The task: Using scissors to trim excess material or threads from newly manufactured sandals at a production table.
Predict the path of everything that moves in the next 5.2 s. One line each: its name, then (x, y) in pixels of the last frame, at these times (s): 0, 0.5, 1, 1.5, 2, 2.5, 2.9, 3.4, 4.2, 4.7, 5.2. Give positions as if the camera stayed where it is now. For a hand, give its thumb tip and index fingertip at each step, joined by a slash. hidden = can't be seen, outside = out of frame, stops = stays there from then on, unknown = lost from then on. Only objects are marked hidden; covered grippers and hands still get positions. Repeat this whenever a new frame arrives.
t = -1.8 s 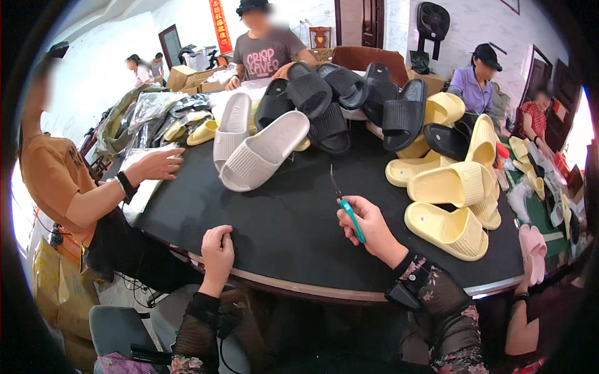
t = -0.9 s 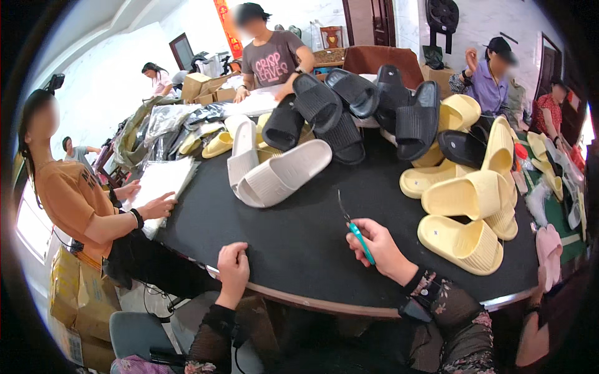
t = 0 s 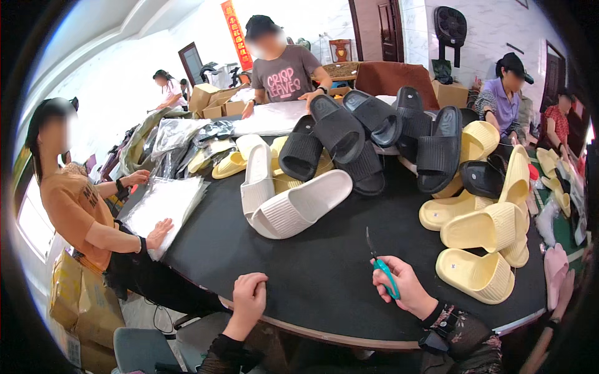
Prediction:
teal-handled scissors: (379, 264) (381, 259) (380, 259) (380, 260) (377, 260) (375, 261) (376, 262) (376, 262) (380, 257) (361, 275) (361, 276)
pair of light gray sandals: (280, 198) (280, 198) (291, 200) (277, 181) (269, 183) (249, 174) (256, 181) (257, 202) (319, 247) (300, 232) (310, 240)
left hand: (261, 282)/(263, 278) (284, 221)/(296, 202) (285, 217)/(286, 207) (265, 188)/(268, 183) (263, 189)/(256, 182) (236, 162)/(239, 165) (245, 176)/(245, 177) (247, 189)/(247, 195) (310, 247)/(315, 233) (297, 250)/(282, 222) (309, 267)/(295, 239)
right hand: (375, 273)/(372, 264) (378, 267)/(376, 257) (375, 268)/(374, 258) (376, 269)/(374, 259) (373, 270)/(372, 260) (372, 271)/(370, 261) (373, 272)/(372, 261) (374, 272)/(372, 261) (375, 266)/(375, 253) (361, 293)/(365, 268) (360, 294)/(365, 269)

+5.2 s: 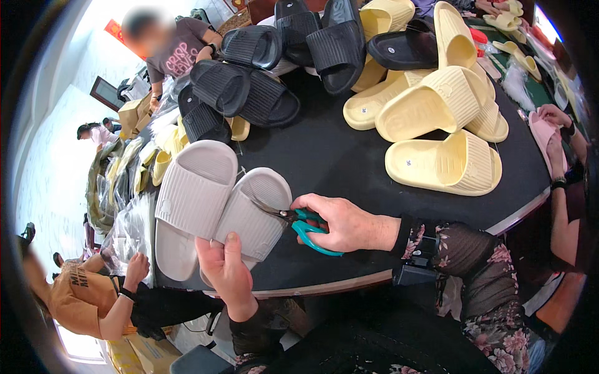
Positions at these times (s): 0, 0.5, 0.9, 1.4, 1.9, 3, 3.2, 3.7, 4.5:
teal-handled scissors: (295, 218) (295, 210) (296, 207) (296, 204) (299, 199) (320, 174) (330, 181) (342, 190) (323, 170)
pair of light gray sandals: (220, 208) (231, 213) (240, 213) (243, 214) (241, 216) (241, 187) (317, 46) (410, 35) (403, 34)
left hand: (232, 235)/(208, 213) (238, 241)/(224, 220) (247, 242)/(242, 224) (252, 243)/(251, 227) (251, 242)/(250, 231) (232, 218)/(217, 215) (305, 82)/(271, 73) (389, 87)/(388, 50) (201, 108)/(190, 97)
right hand: (302, 238)/(297, 207) (305, 230)/(296, 198) (305, 230)/(297, 196) (304, 225)/(301, 193) (305, 219)/(300, 189) (316, 177)/(315, 177) (316, 178)/(316, 176) (326, 173)/(321, 173) (318, 175)/(320, 177)

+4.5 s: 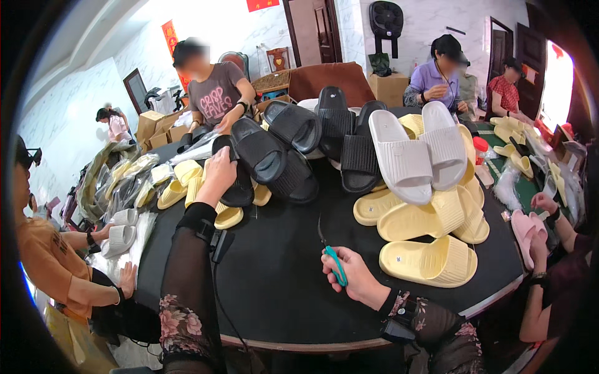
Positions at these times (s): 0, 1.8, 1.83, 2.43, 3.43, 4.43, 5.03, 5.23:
pair of black sandals: (245, 161) (249, 250) (246, 255) (251, 289) stops
left hand: (236, 161)/(229, 147) (253, 246)/(247, 239) (250, 253)/(244, 244) (266, 282)/(257, 269) (270, 285)/(256, 273) (270, 285)/(255, 273) (267, 286)/(257, 276) (265, 286)/(257, 276)
right hand: (326, 254)/(325, 256) (333, 253)/(331, 244) (332, 253)/(330, 245) (328, 254)/(326, 246) (331, 256)/(330, 250) (330, 260)/(328, 252) (326, 265)/(324, 257) (325, 266)/(324, 257)

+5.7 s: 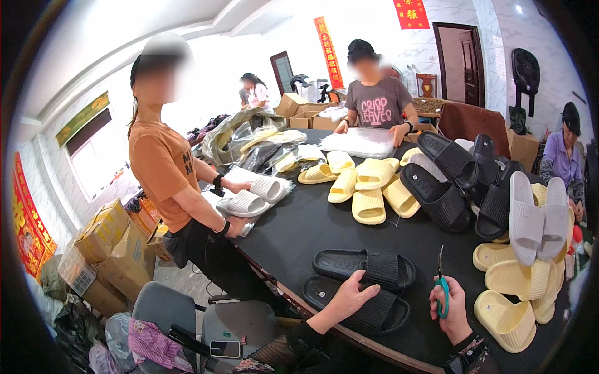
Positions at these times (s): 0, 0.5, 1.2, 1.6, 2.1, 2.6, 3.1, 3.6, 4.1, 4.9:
teal-handled scissors: (441, 281) (436, 285) (432, 288) stops
right hand: (437, 286)/(436, 279) (431, 292)/(431, 283) (427, 296)/(427, 286) stops

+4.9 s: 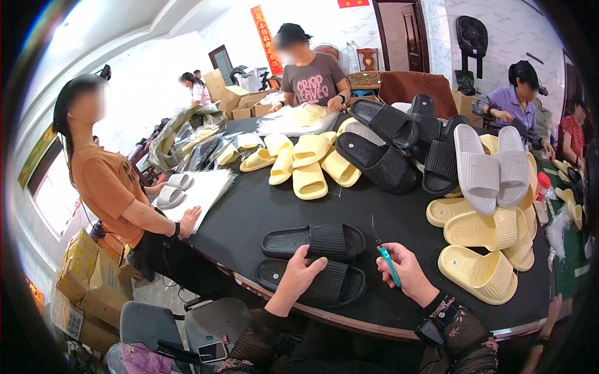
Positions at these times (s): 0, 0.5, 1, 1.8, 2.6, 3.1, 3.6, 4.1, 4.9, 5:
teal-handled scissors: (384, 252) (383, 251) (383, 252) (388, 251) (393, 216) (385, 204) (388, 218) (391, 215) (384, 209) (380, 210)
pair of black sandals: (315, 260) (315, 261) (316, 261) (316, 261) (316, 257) (317, 208) (336, 210) (337, 216) (340, 205) (339, 207)
left hand: (325, 258)/(321, 247) (325, 258)/(317, 245) (326, 258)/(319, 246) (328, 258)/(322, 247) (320, 264)/(312, 246) (323, 216)/(307, 196) (351, 222)/(344, 211) (350, 218)/(346, 209) (337, 216)/(334, 200) (336, 219)/(335, 202)
right hand: (378, 259)/(379, 251) (378, 260)/(378, 251) (379, 261)/(379, 252) (382, 260)/(384, 248) (386, 229)/(386, 208) (380, 214)/(380, 200) (380, 226)/(387, 216) (384, 222)/(388, 211) (380, 219)/(385, 206) (378, 224)/(383, 207)

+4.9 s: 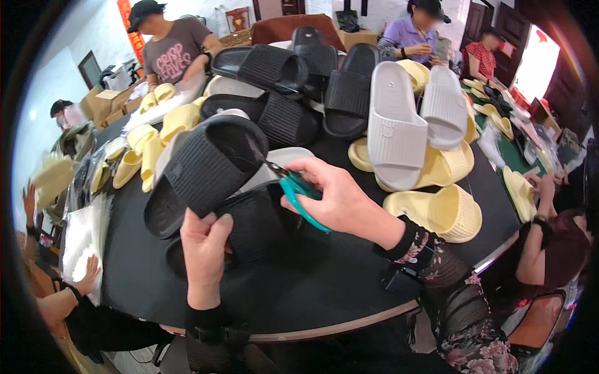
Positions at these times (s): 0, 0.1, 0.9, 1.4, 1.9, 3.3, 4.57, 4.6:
teal-handled scissors: (288, 180) (283, 185) (282, 187) (278, 196) (276, 208) (287, 206) (311, 173) (311, 173)
pair of black sandals: (225, 196) (225, 200) (231, 197) (188, 199) (184, 197) (198, 202) (215, 240) (215, 240)
left hand: (227, 213)/(216, 192) (228, 217)/(217, 194) (233, 227)/(224, 195) (188, 207)/(174, 189) (181, 205)/(168, 190) (213, 210)/(203, 205) (178, 235)/(157, 187) (163, 248)/(142, 184)
right hand: (288, 198)/(288, 175) (287, 206)/(286, 178) (289, 205)/(287, 178) (288, 216)/(285, 191) (284, 228)/(281, 201) (290, 217)/(289, 195) (305, 181)/(307, 171) (306, 182)/(307, 171)

